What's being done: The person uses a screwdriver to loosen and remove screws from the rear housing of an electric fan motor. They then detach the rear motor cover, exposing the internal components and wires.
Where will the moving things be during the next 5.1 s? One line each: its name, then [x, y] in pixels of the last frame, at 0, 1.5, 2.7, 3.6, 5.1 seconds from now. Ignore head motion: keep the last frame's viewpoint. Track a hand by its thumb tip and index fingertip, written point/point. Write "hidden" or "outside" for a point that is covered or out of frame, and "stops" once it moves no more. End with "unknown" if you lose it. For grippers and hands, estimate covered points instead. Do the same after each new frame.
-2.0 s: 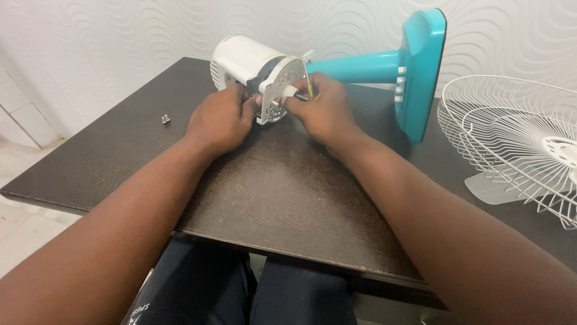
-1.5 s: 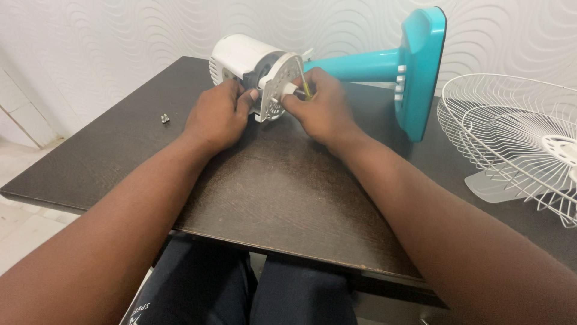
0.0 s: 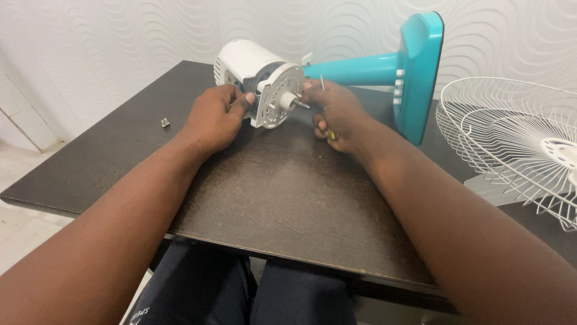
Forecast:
white round perforated motor cover: [280, 96] [293, 103] [294, 101] [297, 78] [307, 96]
yellow-handled screwdriver: [328, 116] [340, 116] [345, 109] [351, 96] [348, 91]
left hand: [253, 96]/[244, 111] [251, 97]/[238, 103] [249, 73]/[244, 85] [275, 92]/[258, 81] [291, 111]/[288, 87]
right hand: [308, 87]/[302, 86] [318, 86]/[312, 94] [320, 68]/[309, 84] [338, 44]/[316, 61] [348, 65]/[338, 72]

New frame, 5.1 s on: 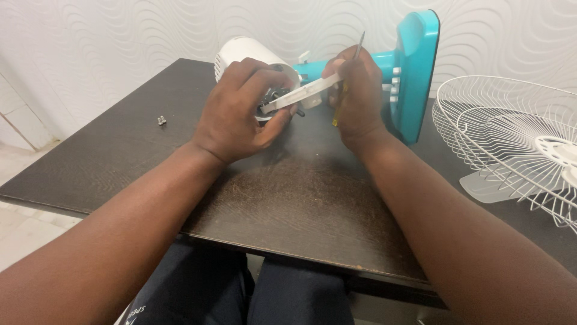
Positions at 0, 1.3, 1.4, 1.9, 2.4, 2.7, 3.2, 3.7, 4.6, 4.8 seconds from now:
white round perforated motor cover: [305, 92] [299, 92] [299, 92] [298, 91] [304, 84] [305, 84] [306, 84] [305, 83] [290, 82] [290, 90]
yellow-handled screwdriver: [345, 87] [346, 74] [345, 74] [344, 73] [347, 73] [347, 75] [348, 75] [347, 77] [343, 93] [345, 93]
left hand: [288, 107]/[285, 83] [293, 105]/[288, 89] [295, 104]/[287, 89] [290, 104]/[284, 91] [289, 96]/[295, 95] [288, 100]/[299, 93] [285, 99]/[297, 93] [288, 98]/[294, 94] [276, 81]/[273, 68] [274, 79]/[271, 70]
right hand: [346, 61]/[335, 68] [322, 59]/[328, 77] [322, 58]/[329, 79] [320, 59]/[326, 80] [329, 48]/[329, 77] [329, 49]/[332, 81] [331, 48]/[329, 79] [330, 48]/[329, 84] [314, 62]/[314, 56] [307, 66]/[311, 63]

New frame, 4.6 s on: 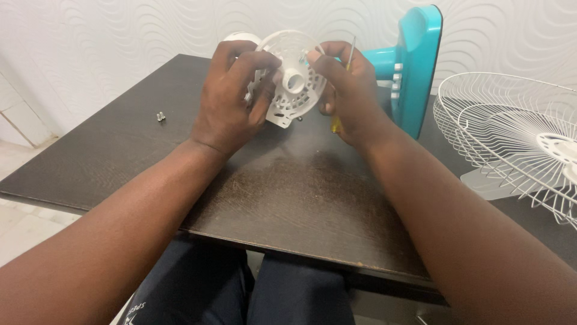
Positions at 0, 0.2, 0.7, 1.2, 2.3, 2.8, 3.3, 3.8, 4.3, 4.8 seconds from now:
white round perforated motor cover: [289, 78] [290, 86] [303, 93] [302, 95] [301, 99] [301, 98] [306, 100] [302, 103] [303, 100] [302, 97]
yellow-handled screwdriver: [343, 88] [345, 89] [347, 94] [343, 107] [341, 109] [341, 111] stops
left hand: [276, 77]/[273, 63] [274, 75]/[270, 66] [282, 86]/[272, 84] [286, 90]/[280, 84] [285, 92]/[275, 86] [285, 93]/[280, 85] [288, 93]/[280, 85] [282, 91]/[275, 86] [288, 99]/[282, 89] [286, 96]/[277, 85]
right hand: [314, 57]/[314, 51] [307, 61]/[311, 58] [320, 57]/[303, 65] [319, 49]/[292, 62] [322, 48]/[290, 70] [312, 67]/[290, 73] [315, 68]/[297, 73] [311, 75]/[302, 76] [315, 70]/[304, 73] [312, 62]/[289, 74]

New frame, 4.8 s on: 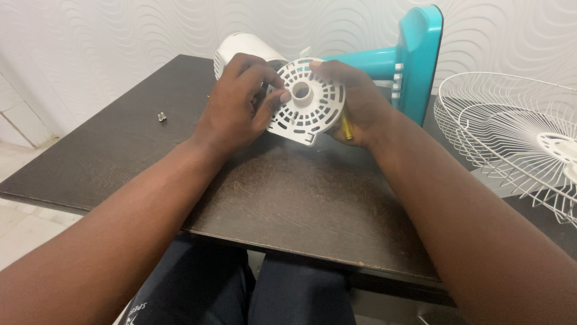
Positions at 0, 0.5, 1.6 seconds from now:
left hand: [288, 97]/[278, 86] [288, 95]/[278, 87] [266, 70]/[257, 68]

